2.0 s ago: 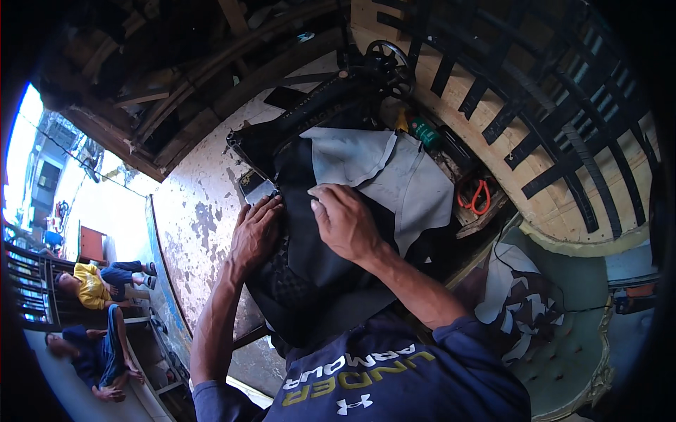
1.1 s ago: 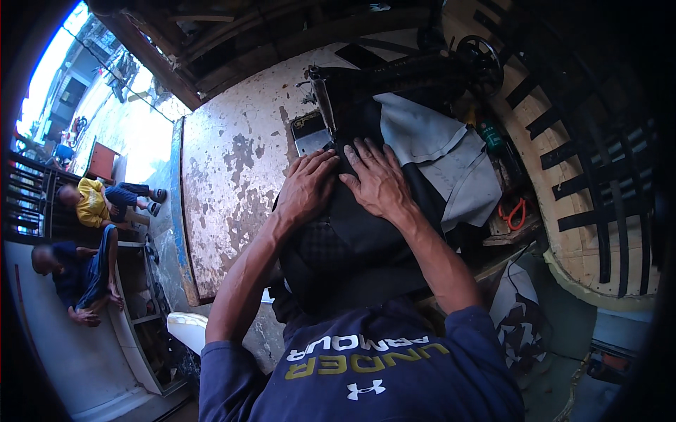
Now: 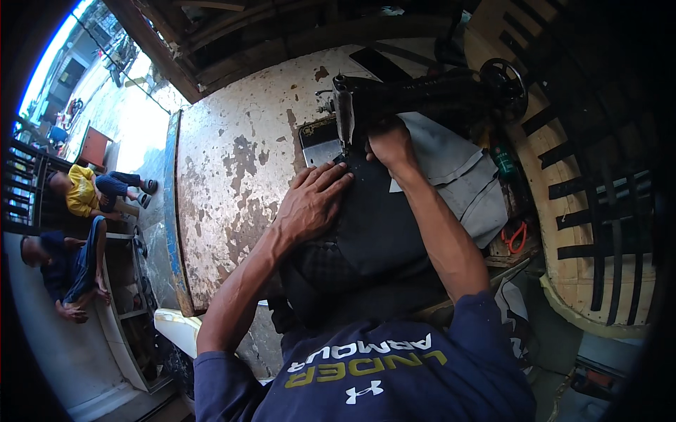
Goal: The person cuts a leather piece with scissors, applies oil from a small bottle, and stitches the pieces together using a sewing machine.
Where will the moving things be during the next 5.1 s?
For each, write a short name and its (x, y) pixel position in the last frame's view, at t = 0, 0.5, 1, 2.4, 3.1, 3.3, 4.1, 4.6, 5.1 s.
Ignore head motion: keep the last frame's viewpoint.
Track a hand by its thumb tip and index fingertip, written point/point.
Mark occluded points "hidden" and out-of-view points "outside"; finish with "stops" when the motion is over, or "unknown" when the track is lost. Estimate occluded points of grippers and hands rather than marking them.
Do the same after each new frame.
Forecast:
left hand: (336, 198)/(351, 173) (336, 205)/(352, 179) (336, 199)/(352, 173) (333, 197)/(352, 173) (337, 143)/(341, 132) (343, 138)/(349, 127) (272, 81)/(271, 86) (350, 208)/(366, 172) (334, 219)/(352, 190)
right hand: (362, 130)/(358, 130) (365, 182)/(365, 155) (367, 174)/(365, 149) (365, 150)/(366, 147) (379, 145)/(371, 129) (374, 148)/(370, 139) (370, 159)/(378, 163) (372, 175)/(373, 152) (368, 167)/(373, 159)

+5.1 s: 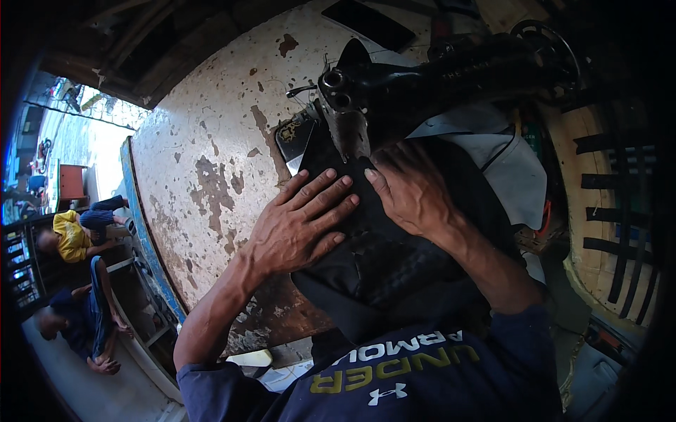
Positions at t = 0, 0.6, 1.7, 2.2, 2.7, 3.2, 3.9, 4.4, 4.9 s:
black leather cover with white backing: (407, 216) (407, 216) (394, 206) (390, 196) (391, 199) (397, 213) (397, 211) (392, 209) (387, 209)
left hand: (341, 237)/(356, 198) (340, 226)/(353, 188) (333, 196)/(348, 170) (332, 151)/(338, 121) (304, 140)/(298, 161) (359, 213)/(362, 182) (347, 221)/(360, 187) (341, 214)/(354, 179) (367, 219)/(358, 173)
right hand: (373, 169)/(376, 154) (370, 158)/(371, 149) (367, 138)/(363, 128) (361, 146)/(353, 122) (354, 133)/(350, 115) (364, 162)/(359, 149) (364, 161)/(356, 139) (364, 157)/(359, 140) (364, 165)/(359, 147)

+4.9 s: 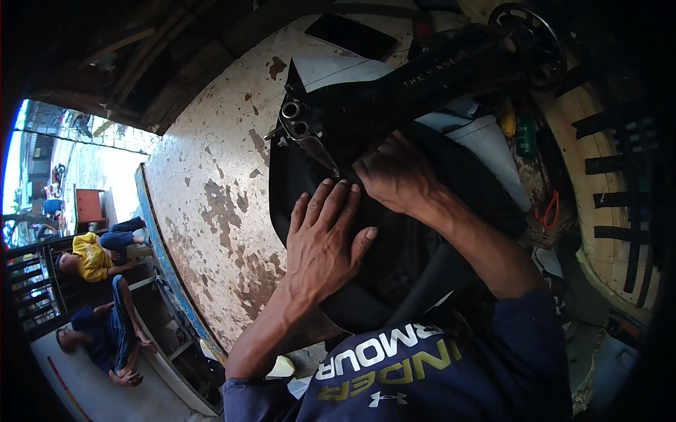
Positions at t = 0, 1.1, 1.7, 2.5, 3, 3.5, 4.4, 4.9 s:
black leather cover with white backing: (386, 216) (378, 204) (375, 196) (373, 200) (370, 187) (368, 191) (374, 198) (364, 204)
green oil bottle with red nozzle: (526, 135) (526, 135) (526, 135) (526, 135) (526, 135) (526, 135) (453, 216) (375, 183)
left hand: (366, 229)/(354, 185) (356, 233)/(347, 185) (331, 220)/(337, 177) (354, 238)/(357, 191) (343, 231)/(349, 186) (352, 222)/(354, 183) (362, 262)/(365, 223) (371, 263)/(374, 224)
right hand: (361, 175)/(355, 159) (367, 178)/(370, 147) (369, 208)/(376, 153) (370, 209)/(384, 147) (362, 202)/(375, 146) (378, 189)/(381, 150) (450, 226)/(480, 180) (365, 193)/(381, 166)

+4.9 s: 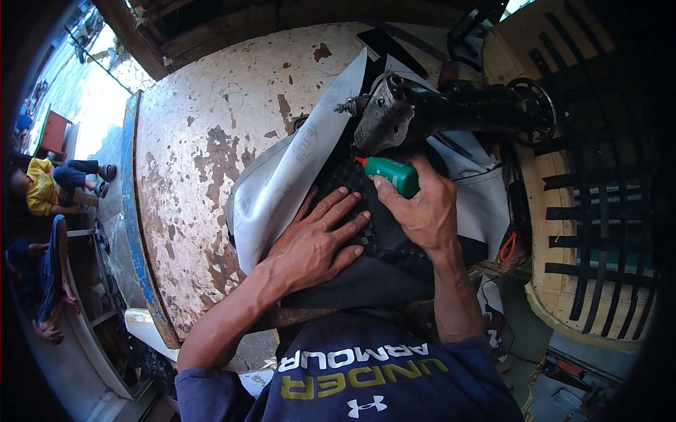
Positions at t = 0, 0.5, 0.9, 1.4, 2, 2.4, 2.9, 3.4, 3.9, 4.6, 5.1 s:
black leather cover with white backing: (364, 195) (382, 198) (380, 197) (378, 195) (373, 192) (368, 188) (365, 181) (361, 171) (357, 167) (356, 163) (355, 161)
green oil bottle with red nozzle: (391, 174) (541, 199) (511, 191) (509, 198) stops
left hand: (357, 251)/(367, 215) (344, 246)/(356, 211) unknown
right hand: (380, 181)/(398, 163) (533, 206)/(541, 194) (506, 197)/(519, 196) (367, 201)/(373, 165) (377, 208)/(376, 172) (375, 197)/(373, 163) (376, 182)/(373, 152) (374, 172)/(372, 149) (375, 159)/(372, 151) (373, 186)/(373, 146) (373, 177)/(374, 144)

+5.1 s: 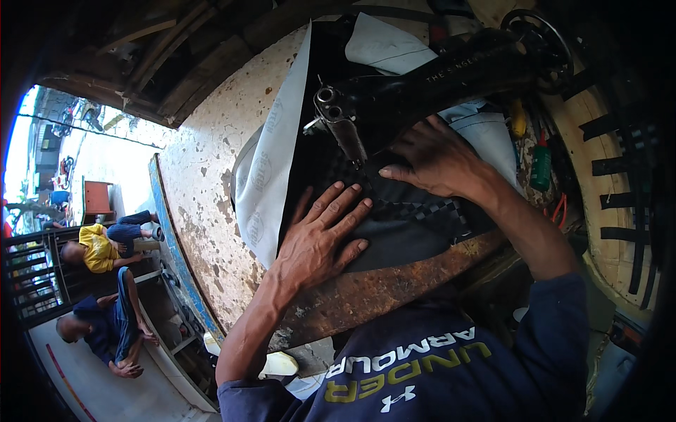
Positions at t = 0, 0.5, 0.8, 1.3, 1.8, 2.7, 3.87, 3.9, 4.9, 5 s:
black leather cover with white backing: (364, 164) (362, 155) (362, 148) (364, 150) (363, 147) (366, 143) stops
right hand: (387, 175)/(382, 137) (382, 163)/(389, 136) (379, 158)/(385, 132) (382, 178)/(380, 135) (382, 169)/(385, 133) (391, 181)/(390, 129) (389, 186)/(396, 131) stops

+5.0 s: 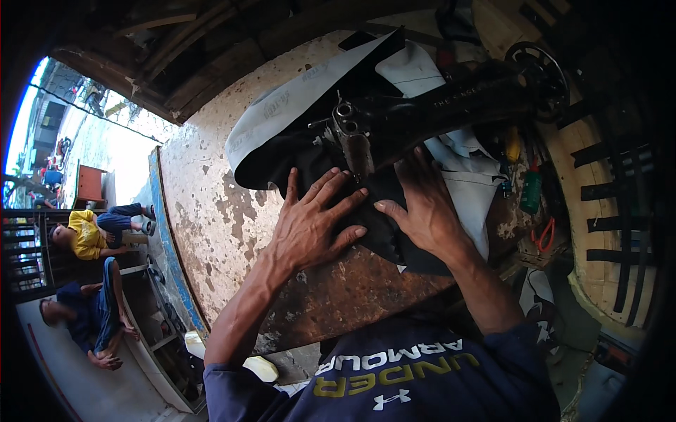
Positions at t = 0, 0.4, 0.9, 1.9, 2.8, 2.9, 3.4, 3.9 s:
left hand: (366, 237)/(365, 193) (371, 250)/(375, 209) (369, 250)/(373, 208) (361, 252)/(365, 210) (358, 236)/(359, 191) (363, 245)/(364, 199) (351, 243)/(372, 209) (335, 239)/(362, 215)
right hand: (383, 205)/(399, 152) (406, 238)/(392, 209) (388, 233)/(387, 203) (390, 242)/(392, 205) (385, 234)/(384, 190) (387, 251)/(384, 204) (405, 263)/(406, 251) (392, 228)/(390, 195)

